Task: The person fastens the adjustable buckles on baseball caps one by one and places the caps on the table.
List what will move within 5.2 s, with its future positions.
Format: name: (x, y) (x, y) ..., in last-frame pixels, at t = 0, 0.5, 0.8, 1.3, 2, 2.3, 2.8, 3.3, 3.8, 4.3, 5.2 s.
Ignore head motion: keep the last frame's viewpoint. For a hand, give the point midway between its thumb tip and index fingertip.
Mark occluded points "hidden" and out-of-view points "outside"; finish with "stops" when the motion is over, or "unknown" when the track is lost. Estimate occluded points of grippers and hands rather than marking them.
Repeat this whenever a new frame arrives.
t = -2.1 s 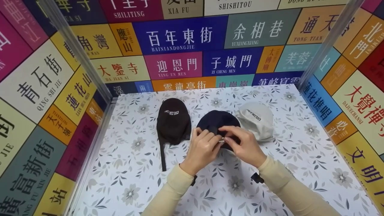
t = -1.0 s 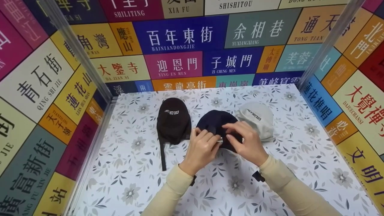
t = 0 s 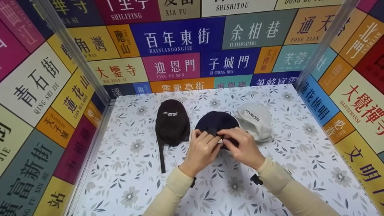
navy baseball cap with white R: (217, 127) (216, 127) (215, 127) (214, 128) (214, 128) (215, 128) (216, 129) (216, 130) (220, 133) (221, 144) (219, 108)
left hand: (224, 136) (223, 137) (225, 137) (226, 137) (227, 137) (227, 137) (227, 137) (227, 139) (231, 144) (234, 150) (229, 143)
right hand: (225, 134) (226, 133) (227, 133) (226, 133) (227, 134) (227, 134) (227, 135) (230, 131) (229, 109) (224, 130) (227, 95)

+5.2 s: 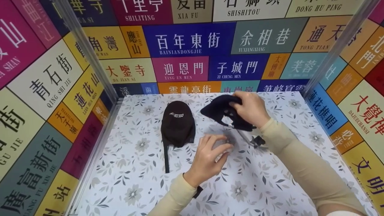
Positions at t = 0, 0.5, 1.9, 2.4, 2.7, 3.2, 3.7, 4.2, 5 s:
navy baseball cap with white R: (227, 111) (215, 106) (215, 117) (221, 115) stops
left hand: (235, 145) (229, 144) (221, 142) (222, 138) (224, 138) (215, 130) (194, 112) (189, 131) (183, 119)
right hand: (235, 99) (223, 96) (222, 112) (238, 111) (246, 118) (246, 122) (250, 127) (251, 133) (252, 136)

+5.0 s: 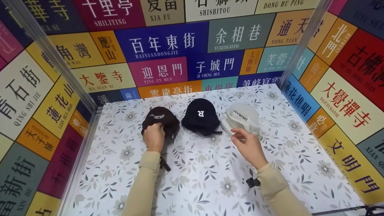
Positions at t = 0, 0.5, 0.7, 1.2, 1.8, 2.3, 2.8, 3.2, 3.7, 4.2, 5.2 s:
dark brown baseball cap: (161, 122) (159, 116) (160, 111) (177, 113) (205, 130) (210, 135) (210, 135) (209, 135) (208, 132) (210, 129) (211, 130)
left hand: (167, 122) (161, 111) (161, 107) (172, 108) (200, 122) (207, 124) (209, 124) (208, 124) (206, 120) (211, 151) (216, 145)
right hand: (235, 131) (235, 133) (235, 133) (238, 134) (242, 134) (235, 136) (220, 140) (220, 140) (223, 129) (228, 123) (230, 124)

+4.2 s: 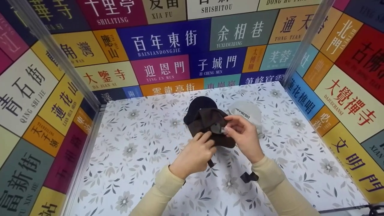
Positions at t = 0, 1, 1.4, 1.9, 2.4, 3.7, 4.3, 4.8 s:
left hand: (212, 149) (217, 142) (215, 133) (217, 132) (219, 132) (220, 132) (220, 132) (224, 135)
right hand: (229, 120) (231, 122) (231, 123) (231, 123) (229, 124) (226, 127) stops

